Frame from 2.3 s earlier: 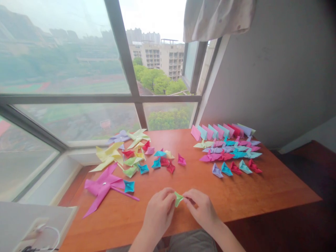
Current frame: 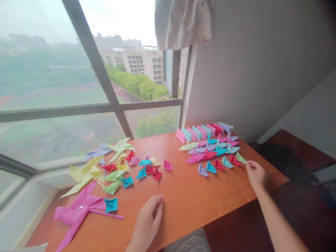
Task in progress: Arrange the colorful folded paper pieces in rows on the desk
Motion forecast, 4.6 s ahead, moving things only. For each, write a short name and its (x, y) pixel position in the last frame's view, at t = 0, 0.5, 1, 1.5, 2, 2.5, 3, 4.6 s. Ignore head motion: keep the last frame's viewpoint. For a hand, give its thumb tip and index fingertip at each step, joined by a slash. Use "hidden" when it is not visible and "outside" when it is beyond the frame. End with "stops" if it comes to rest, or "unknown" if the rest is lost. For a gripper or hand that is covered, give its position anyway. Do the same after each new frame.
blue paper boat: (128, 182) (128, 182) (128, 182) (128, 182) (126, 183) (149, 190) (168, 204) (247, 156)
left hand: (162, 206)/(165, 201) (161, 205)/(164, 202) (151, 202)/(155, 197) (130, 187)/(130, 182) (131, 188)/(132, 187) (139, 198)/(145, 195) (160, 208)/(166, 206) (160, 202)/(162, 203)

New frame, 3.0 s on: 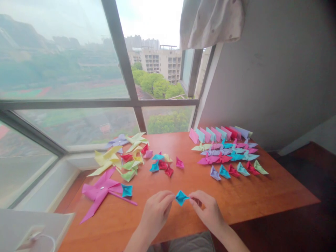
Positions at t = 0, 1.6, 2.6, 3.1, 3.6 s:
blue paper boat: (181, 198) (267, 165) stops
red paper boat: (169, 172) (169, 172) (169, 172) (170, 170) (180, 189)
left hand: (171, 200)/(177, 199) (171, 195)/(173, 196) (170, 194)/(172, 195) (171, 177)/(172, 174) (171, 190)/(176, 190)
right hand: (192, 200)/(188, 201) (275, 170)/(274, 170) (258, 173)/(257, 172) (200, 192)/(197, 193) (199, 190)/(195, 190)

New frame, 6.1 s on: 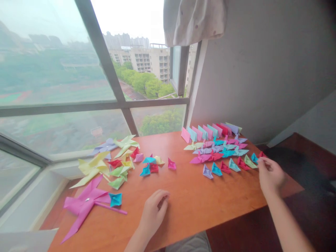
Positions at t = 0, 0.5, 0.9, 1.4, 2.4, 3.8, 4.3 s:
blue paper boat: (145, 171) (145, 171) (146, 172) (161, 191) (220, 185) (216, 180) (217, 181)
red paper boat: (154, 169) (154, 169) (154, 169) (154, 169) (154, 169) (154, 169) (159, 179)
left hand: (165, 199)/(170, 199) (140, 181)/(142, 176) (142, 180)/(145, 179) (151, 197)/(156, 194) (166, 205)/(171, 205) (162, 193)/(166, 191) (159, 173)/(159, 172)
right hand: (254, 160)/(254, 160) (191, 193)/(189, 193) (191, 190)/(189, 192) (188, 193)/(185, 193) (225, 192)/(226, 192) (213, 191)/(212, 188) (193, 198)/(189, 197)

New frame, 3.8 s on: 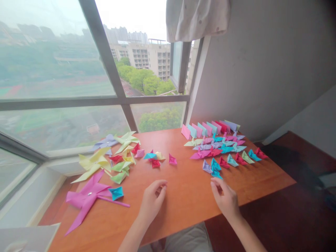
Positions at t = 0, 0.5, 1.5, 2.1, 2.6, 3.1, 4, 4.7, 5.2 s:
red paper boat: (156, 164) (162, 174) (176, 199) (179, 200) (227, 171) (225, 173) stops
left hand: (164, 187)/(167, 185) (161, 167)/(160, 167) (167, 199)/(173, 199) (167, 200)/(174, 197) (165, 199)/(171, 196) (164, 200)/(171, 197) (163, 198)/(170, 196) (118, 194)/(119, 188) (110, 194)/(115, 189)
right hand: (213, 185)/(212, 182) (194, 191)/(190, 190) (190, 194)/(186, 188) (190, 201)/(187, 204) (235, 178)/(233, 176) (231, 178)/(230, 176) (196, 188)/(193, 185) (187, 191)/(186, 193) (188, 190)/(185, 191)

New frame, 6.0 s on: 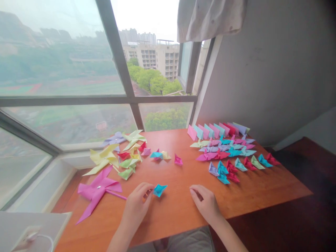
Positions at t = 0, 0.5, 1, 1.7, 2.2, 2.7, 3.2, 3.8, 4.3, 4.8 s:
blue paper boat: (160, 190) (179, 199) (243, 175) stops
magenta paper boat: (178, 160) (178, 160) (178, 160) (178, 160) (178, 160) (178, 160) (178, 164) (252, 172) stops
left hand: (152, 192)/(155, 191) (171, 199)/(176, 198) (168, 194)/(171, 193) stops
right hand: (193, 191)/(189, 192) (188, 199)/(185, 200) (250, 183)/(250, 183) (249, 183)/(249, 183) (246, 179)/(248, 177) (187, 170)/(185, 165) (186, 168)/(183, 168) (260, 181)/(257, 178) stops

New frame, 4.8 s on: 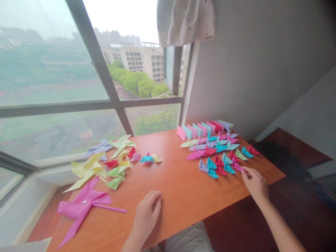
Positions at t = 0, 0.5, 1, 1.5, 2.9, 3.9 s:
blue paper boat: (146, 159) (146, 159) (146, 159) (148, 159) (177, 188) (246, 166)
left hand: (160, 198)/(163, 198) (160, 199)/(163, 198) (144, 175)/(146, 168) (143, 162)/(146, 156) (171, 189)/(174, 188) (165, 191)/(168, 191)
right hand: (242, 172)/(241, 169) (240, 168)/(240, 164) (186, 190)/(181, 188) (186, 189)/(181, 186) (187, 191)/(184, 193) (255, 171)/(254, 171)

